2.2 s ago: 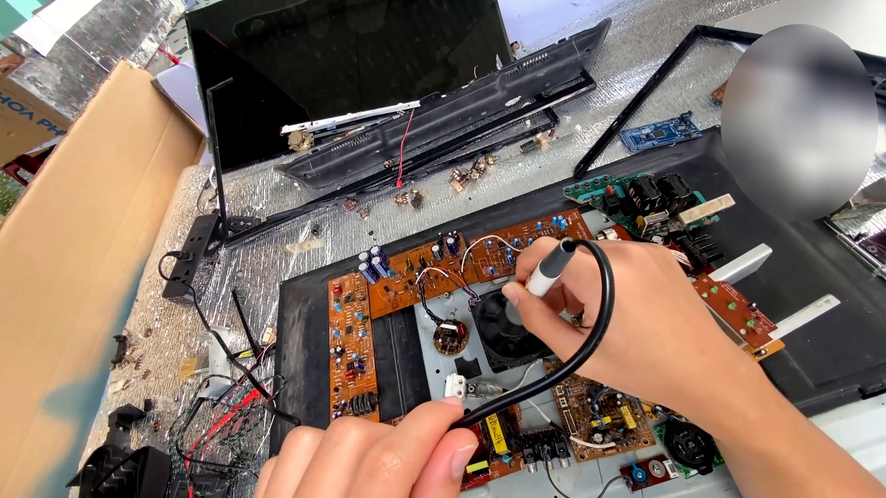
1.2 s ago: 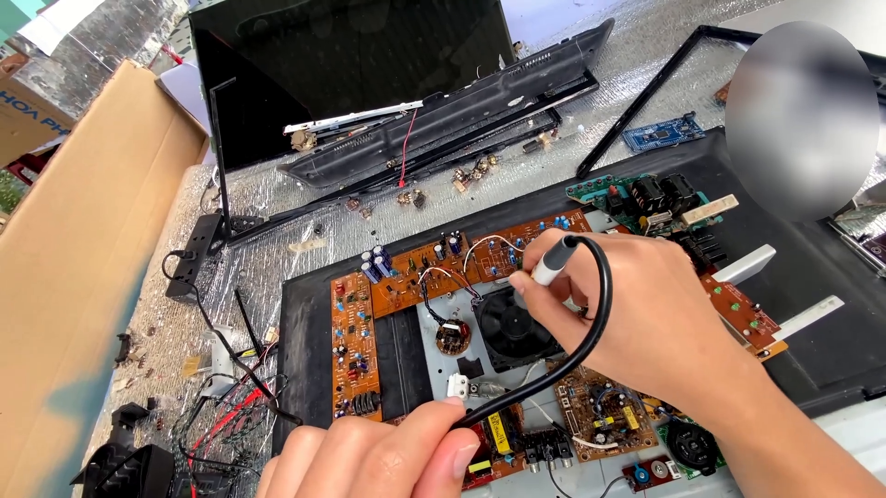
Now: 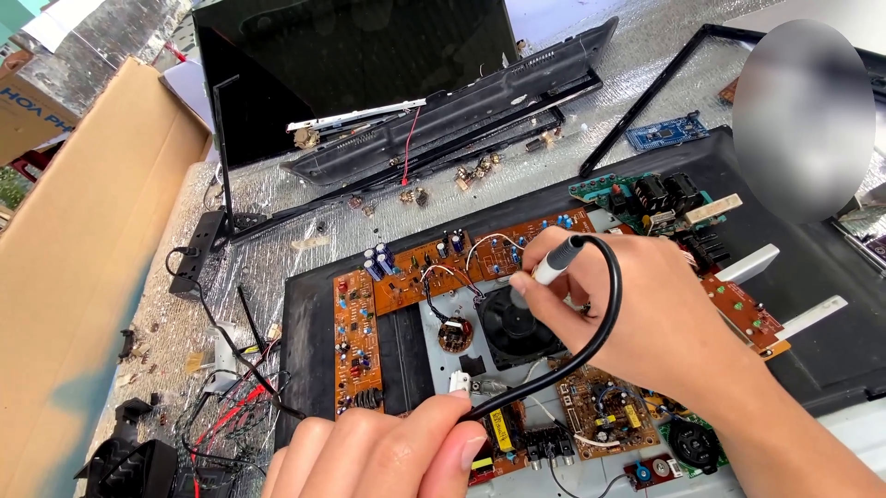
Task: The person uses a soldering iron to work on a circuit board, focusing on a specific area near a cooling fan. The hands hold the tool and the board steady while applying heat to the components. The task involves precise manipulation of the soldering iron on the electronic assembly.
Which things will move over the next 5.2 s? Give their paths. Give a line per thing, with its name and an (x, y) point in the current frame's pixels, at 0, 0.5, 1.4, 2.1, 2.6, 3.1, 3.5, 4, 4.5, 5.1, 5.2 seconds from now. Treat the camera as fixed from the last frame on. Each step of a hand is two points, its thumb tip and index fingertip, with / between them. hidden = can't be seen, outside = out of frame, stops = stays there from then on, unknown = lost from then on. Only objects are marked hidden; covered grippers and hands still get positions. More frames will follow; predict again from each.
right hand: (523, 283)/(536, 280) (524, 288)/(537, 283) (526, 281)/(560, 291) (536, 275)/(550, 275) (529, 279)/(540, 270) (524, 283)/(565, 299) (521, 284)/(562, 305) (515, 288)/(538, 293) (516, 287)/(534, 287) stops

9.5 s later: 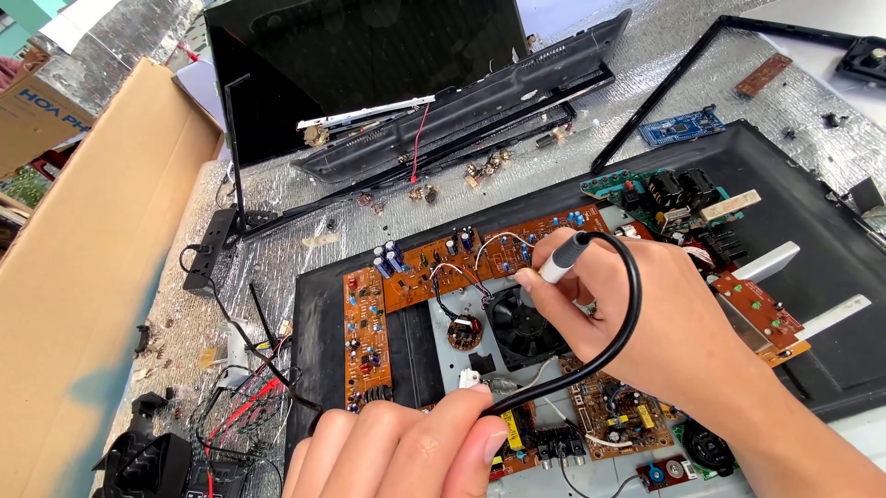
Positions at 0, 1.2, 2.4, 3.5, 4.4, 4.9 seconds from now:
white and grey soldering iron with black cord: (559, 263) (545, 279) (560, 266) stops
right hand: (526, 279)/(546, 279) (520, 298)/(553, 299) (525, 277)/(549, 290) (532, 277)/(567, 290) (528, 276)/(568, 297) (530, 275)/(550, 282)

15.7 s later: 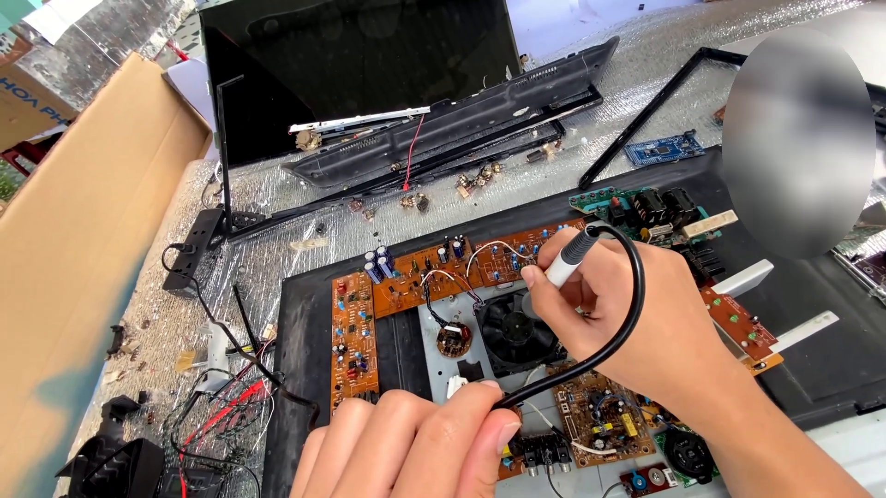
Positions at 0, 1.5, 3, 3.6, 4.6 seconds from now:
right hand: (532, 277)/(549, 278) (530, 274)/(555, 285) (528, 283)/(548, 283) (516, 289)/(538, 295) (526, 286)/(544, 297)

